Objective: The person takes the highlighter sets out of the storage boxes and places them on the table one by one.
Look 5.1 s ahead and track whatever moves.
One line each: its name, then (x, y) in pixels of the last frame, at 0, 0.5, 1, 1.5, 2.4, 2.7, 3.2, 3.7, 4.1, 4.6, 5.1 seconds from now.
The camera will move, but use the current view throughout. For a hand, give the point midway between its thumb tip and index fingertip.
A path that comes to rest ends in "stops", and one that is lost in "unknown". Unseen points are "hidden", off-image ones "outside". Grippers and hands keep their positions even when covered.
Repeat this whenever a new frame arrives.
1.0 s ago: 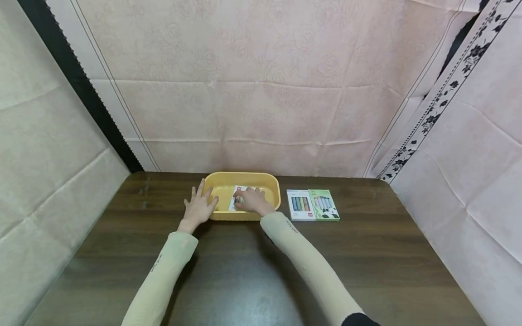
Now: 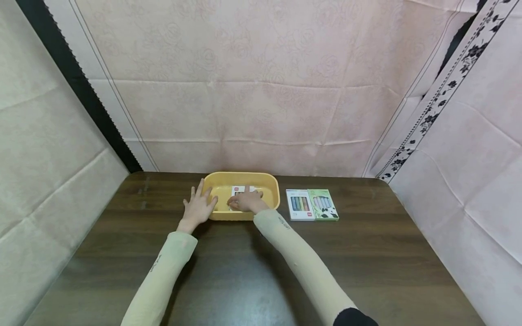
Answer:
white highlighter set box: (243, 198) (243, 199) (246, 198) (247, 198) (250, 196) (251, 196) (252, 195) (253, 194) (253, 191) stops
right hand: (227, 202) (228, 206) (231, 204) (231, 202) (235, 200) (236, 200) (238, 200) (243, 199) (245, 194) (249, 189) (251, 190)

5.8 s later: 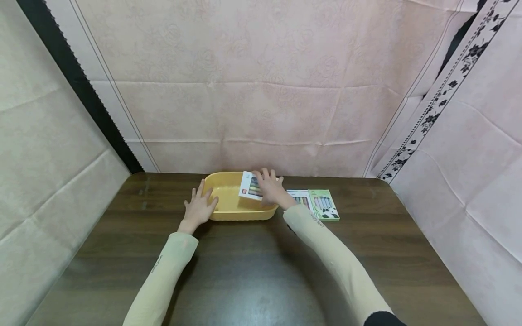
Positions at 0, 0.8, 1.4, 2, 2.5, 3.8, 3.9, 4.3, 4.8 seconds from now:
white highlighter set box: (259, 187) (261, 185) (264, 187) (267, 187) (269, 190) (283, 193) (284, 194) (291, 194) (297, 196)
right hand: (255, 188) (256, 186) (259, 187) (262, 187) (265, 189) (279, 193) (281, 193) (286, 193) (292, 195)

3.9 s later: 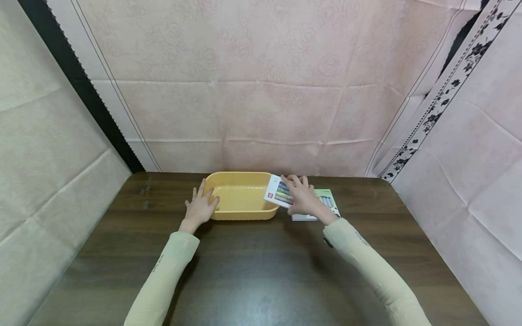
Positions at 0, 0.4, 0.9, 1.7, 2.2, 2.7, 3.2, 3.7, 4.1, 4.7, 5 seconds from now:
white highlighter set box: (285, 194) (292, 194) (298, 195) (305, 197) (309, 196) (313, 197) (317, 196) (321, 199) (324, 200) (330, 201) (333, 202)
right hand: (282, 193) (287, 193) (294, 195) (301, 196) (305, 195) (308, 197) (314, 196) (319, 198) (322, 199) (327, 200) (330, 200)

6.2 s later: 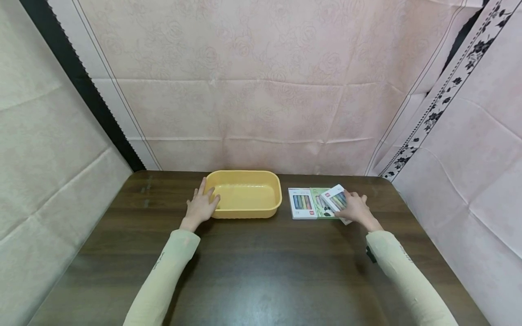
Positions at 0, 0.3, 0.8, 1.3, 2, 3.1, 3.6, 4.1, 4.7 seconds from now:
right hand: (338, 201) (340, 202) (344, 202) (345, 200) (345, 200) (344, 203) (346, 207) (348, 214) (345, 214)

